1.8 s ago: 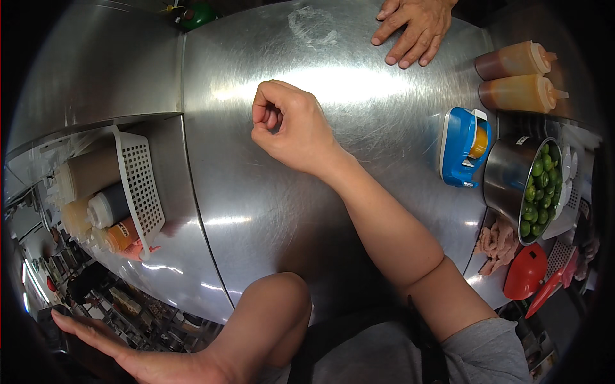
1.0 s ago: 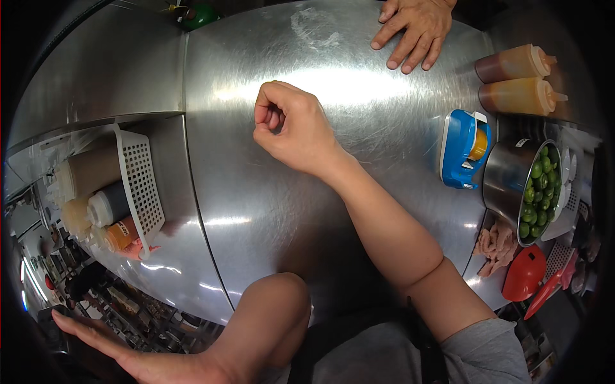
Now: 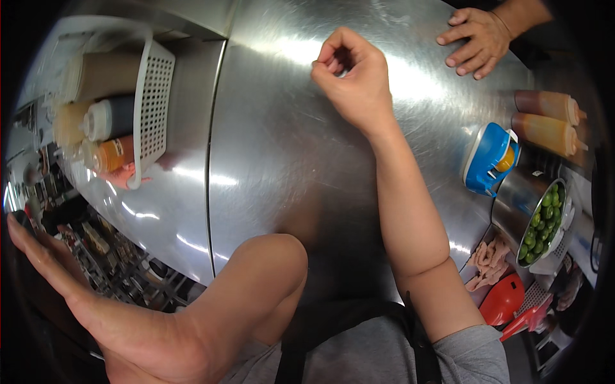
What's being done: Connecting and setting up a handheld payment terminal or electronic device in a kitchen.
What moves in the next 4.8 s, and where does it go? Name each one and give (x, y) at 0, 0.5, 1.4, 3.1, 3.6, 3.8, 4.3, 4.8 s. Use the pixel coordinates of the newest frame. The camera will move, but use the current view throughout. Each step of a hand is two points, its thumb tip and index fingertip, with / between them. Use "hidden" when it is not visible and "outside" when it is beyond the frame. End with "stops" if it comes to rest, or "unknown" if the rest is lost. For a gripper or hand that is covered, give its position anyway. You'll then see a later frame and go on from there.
black electronic device with cable: (40, 280) (55, 285) hidden hidden (35, 285) hidden (36, 288) hidden
right hand: (320, 65)/(328, 65) (322, 66)/(330, 66) (281, 72)/(289, 70) (322, 63)/(326, 61) (325, 64)/(329, 65) (315, 61)/(317, 59) (314, 58)/(316, 55) (316, 59)/(321, 51)

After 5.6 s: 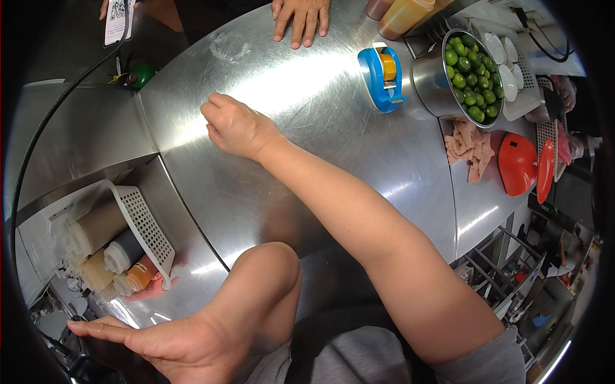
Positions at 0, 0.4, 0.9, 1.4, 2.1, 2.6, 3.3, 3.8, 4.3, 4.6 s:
black electronic device with cable: (92, 363) (90, 354) (88, 352) (80, 338) (81, 337) (79, 336) stops
left hand: outside/(97, 365) outside/(98, 379) outside/(92, 374) outside/(78, 357) outside/(85, 353) outside/(88, 350) outside/(91, 369) outside/(81, 362) outside/(84, 367) outside/(86, 366)

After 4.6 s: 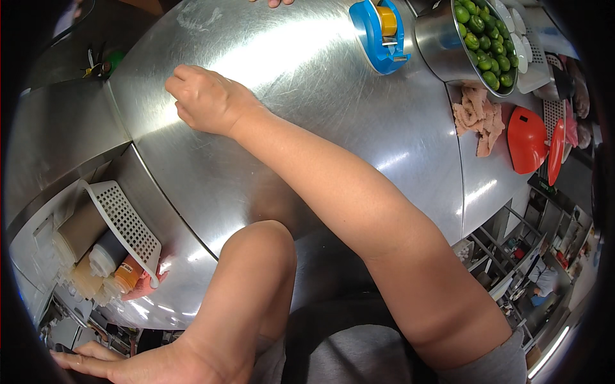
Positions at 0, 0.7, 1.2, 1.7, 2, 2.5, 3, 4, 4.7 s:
black electronic device with cable: hidden hidden hidden hidden hidden hidden (81, 319) (168, 140) (177, 157)
right hand: (184, 99)/(184, 96) (184, 100)/(184, 96) (182, 100)/(185, 95) (182, 100)/(185, 95) (182, 99)/(184, 95) (180, 101)/(183, 95) (184, 98)/(188, 90) (201, 88)/(201, 85) (181, 107)/(193, 98)

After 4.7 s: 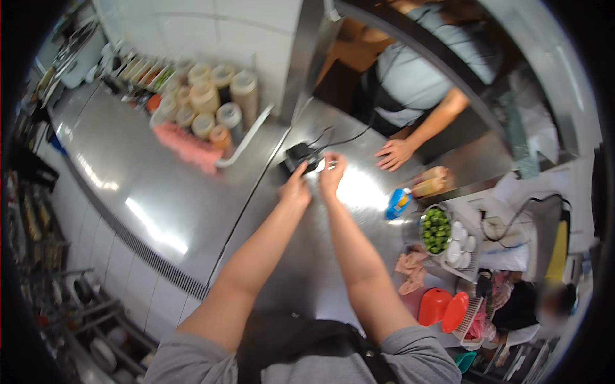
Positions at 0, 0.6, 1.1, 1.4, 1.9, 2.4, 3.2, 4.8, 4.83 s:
left hand: (306, 165)/(301, 164) (309, 183)/(286, 148) (309, 177)/(294, 146) (237, 237)/(228, 226) (218, 371)/(216, 361) (237, 383)/(234, 373) (217, 352)/(215, 349) stops
right hand: (324, 152)/(326, 156) (317, 142)/(320, 147) (324, 139)/(323, 145) (330, 202)/(331, 204) (242, 322)/(237, 313) (250, 358)/(240, 351) (342, 353)/(343, 351) (267, 368)/(255, 361) (264, 366)/(252, 359)

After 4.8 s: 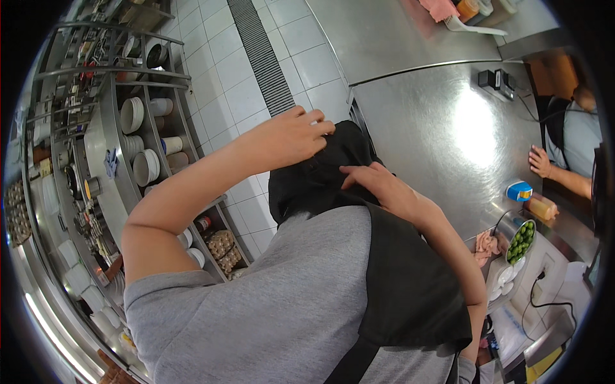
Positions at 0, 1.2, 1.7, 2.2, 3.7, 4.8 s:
left hand: (307, 153)/(310, 149) (302, 128)/(310, 141) (308, 140)/(314, 146) (311, 138)/(317, 146) (313, 136)/(319, 145) (311, 120)/(318, 126)
right hand: (355, 201)/(346, 183) (350, 158)/(336, 147) (351, 146)/(337, 140) (349, 147)/(337, 142) (341, 177)/(326, 148) (330, 163)/(310, 156)

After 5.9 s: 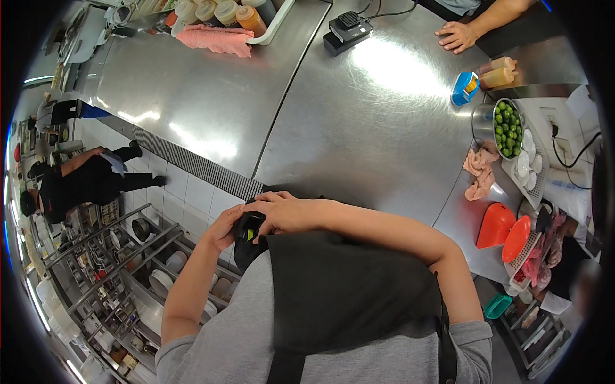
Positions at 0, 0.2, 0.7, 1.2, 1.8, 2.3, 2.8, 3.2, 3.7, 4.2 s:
black electronic device with cable: (347, 32) (347, 32) (347, 32) (347, 31) (336, 31) stops
left hand: (245, 206)/(256, 209) (244, 206)/(248, 211) (330, 68)/(308, 40) (348, 46)/(335, 1) (336, 44)/outside (330, 41)/outside (332, 41)/outside (336, 43)/(330, 0) (339, 43)/outside (338, 42)/outside
right hand: (276, 237)/(262, 244) (276, 231)/(255, 229) (396, 101)/(402, 89) (399, 103)/(405, 95) (395, 105)/(402, 95) (394, 105)/(402, 95) (396, 103)/(402, 94) (373, 32)/(371, 36) (360, 24)/(358, 30) (359, 26)/(359, 33)

